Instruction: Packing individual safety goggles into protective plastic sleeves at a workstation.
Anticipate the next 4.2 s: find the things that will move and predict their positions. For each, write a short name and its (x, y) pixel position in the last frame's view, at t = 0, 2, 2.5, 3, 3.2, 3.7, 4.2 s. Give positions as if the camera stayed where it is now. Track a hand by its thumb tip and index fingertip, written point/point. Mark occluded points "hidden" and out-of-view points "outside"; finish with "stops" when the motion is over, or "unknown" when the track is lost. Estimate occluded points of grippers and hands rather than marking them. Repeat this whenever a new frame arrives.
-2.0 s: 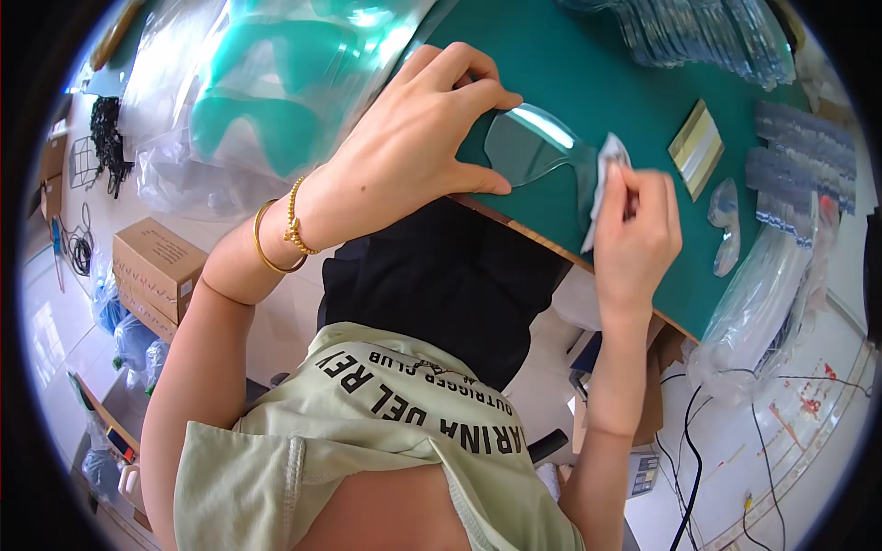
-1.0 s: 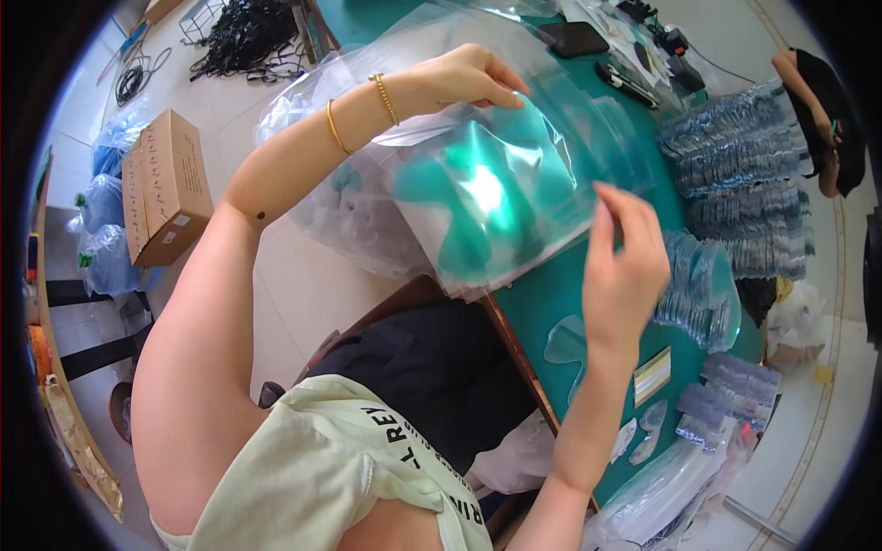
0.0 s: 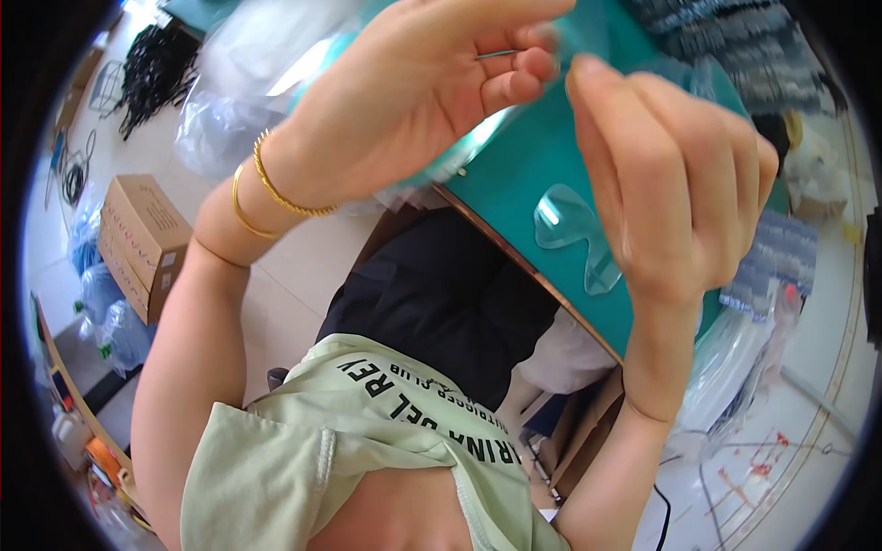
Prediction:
striped squeegee card: (679, 243) (679, 243) (679, 243) (635, 265) (643, 285) (634, 280) (646, 246)
lens-shaped protective film: (576, 41) (590, 236) (597, 238) (593, 232) (594, 236) (611, 244) (595, 235)
left hand: outside/(543, 28) (545, 207)/(564, 168) (550, 206)/(567, 172) (550, 203)/(565, 170) (551, 202)/(567, 170) (588, 227)/(613, 176) (547, 208)/(558, 149)
right hand: (578, 84)/(583, 72) (624, 283)/(611, 294) (688, 251)/(710, 264) (639, 266)/(664, 256) (639, 284)/(670, 275) (639, 274)/(653, 267) (644, 242)/(652, 233)

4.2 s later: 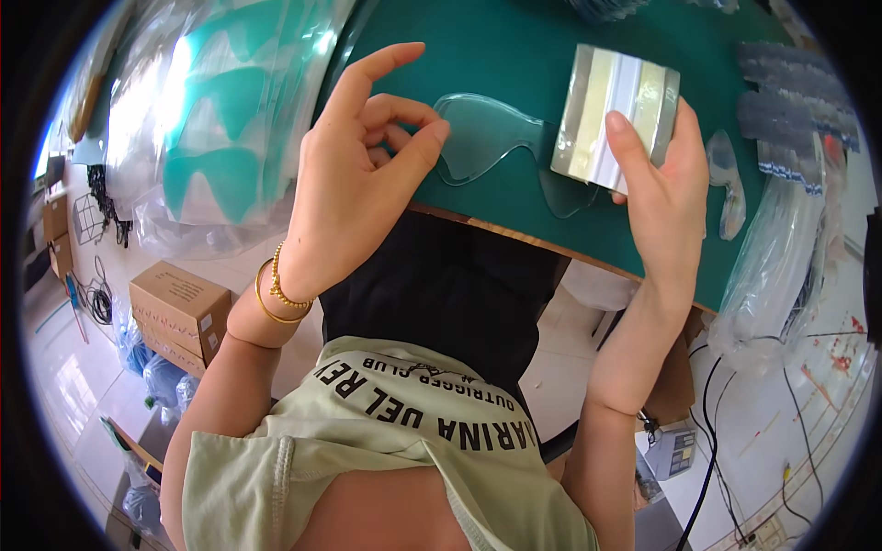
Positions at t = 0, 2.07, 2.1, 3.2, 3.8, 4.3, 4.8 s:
striped squeegee card: (616, 118) (614, 159) (614, 159) (619, 114) (527, 106) (507, 111) (456, 114)
lens-shaped protective film: (524, 134) (509, 133) (510, 134) (522, 131) (454, 137) (442, 139) (489, 141)
left hand: (433, 131)/(412, 54) (459, 140)/(448, 46) (460, 142)/(449, 46) (453, 129)/(426, 29) (429, 136)/(413, 51) (417, 143)/(420, 64) (375, 139)/(384, 64)
right hand: (604, 113)/(621, 98) (530, 141)/(526, 131) (530, 139)/(528, 131) (611, 125)/(659, 100) (525, 107)/(563, 101) (498, 116)/(540, 107) (460, 122)/(502, 109)

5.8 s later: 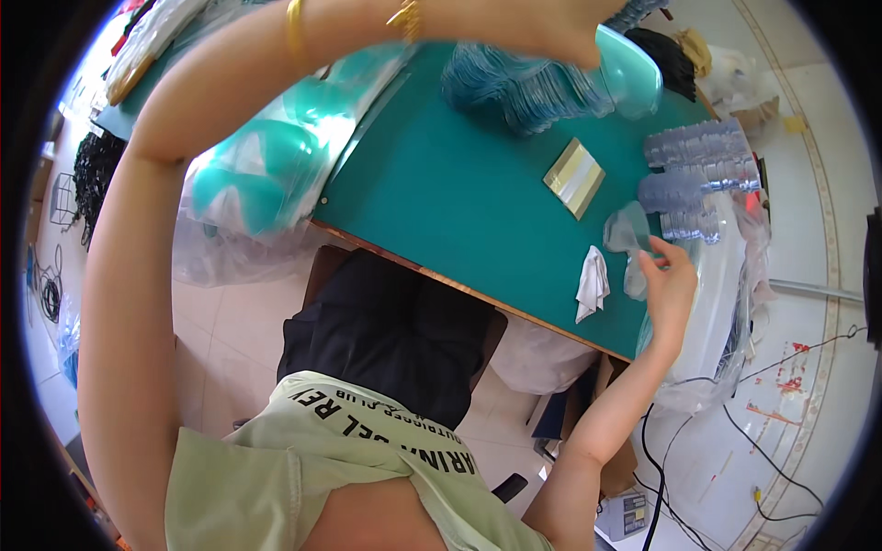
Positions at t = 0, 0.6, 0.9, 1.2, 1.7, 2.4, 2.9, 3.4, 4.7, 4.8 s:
clear goggle lens: (634, 245) (463, 218) (463, 218) (424, 218) (446, 216) (458, 218) (444, 223) stops
white wiping cloth: (591, 284) (594, 268) (534, 258) (433, 217) (454, 207) (478, 242) (579, 280) (593, 275) stops
lens-shaped protective film: hidden hidden hidden hidden hidden hidden hidden (235, 178) (403, 283) (413, 288)
left hand: (580, 47)/(557, 21) (430, 211)/(459, 154) (413, 253)/(424, 184) (408, 248)/(414, 189) (404, 250)/(420, 191) (405, 246)/(419, 189) (392, 257)/(405, 193) (196, 200)/(201, 193) (332, 286)/(323, 257) (345, 297)/(338, 270)
right hand: (641, 256)/(652, 239) (599, 258)/(610, 247) (541, 247)/(547, 229) (440, 216)/(445, 208) (452, 206)/(459, 201) (482, 241)/(490, 239) (588, 269)/(596, 266) (272, 185)/(262, 176) (445, 304)/(482, 263) (499, 302)/(523, 255)

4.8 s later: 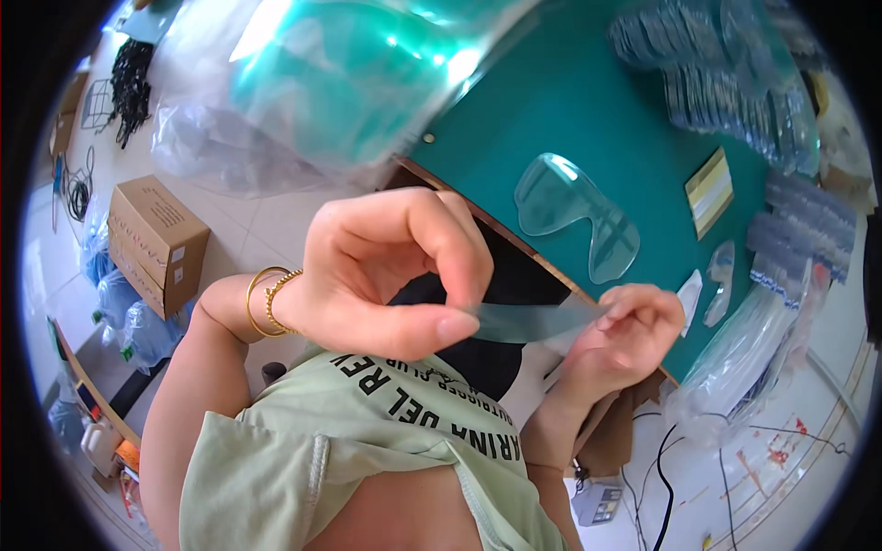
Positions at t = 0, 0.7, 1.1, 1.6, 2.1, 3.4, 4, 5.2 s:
striped squeegee card: (710, 193) (710, 193) (710, 193) (710, 193) (710, 193) (674, 282) (653, 287) (632, 183)
lens-shaped protective film: (540, 321) (587, 214) (590, 211) (589, 212) (588, 212) (594, 214) (592, 212) (567, 196)
left hand: (456, 336)/(454, 301) (529, 191)/(542, 153) (533, 180)/(539, 145) (532, 179)/(541, 142) (531, 182)/(542, 142) (538, 172)/(549, 135) (532, 170)/(548, 132) (514, 189)/(536, 129)
right hand: (629, 364)/(649, 284) (634, 269)/(618, 285) (636, 265)/(616, 282) (627, 263)/(615, 283) (630, 260)/(614, 280) (670, 285)/(696, 280) (643, 294)/(673, 283) (627, 184)/(646, 168)

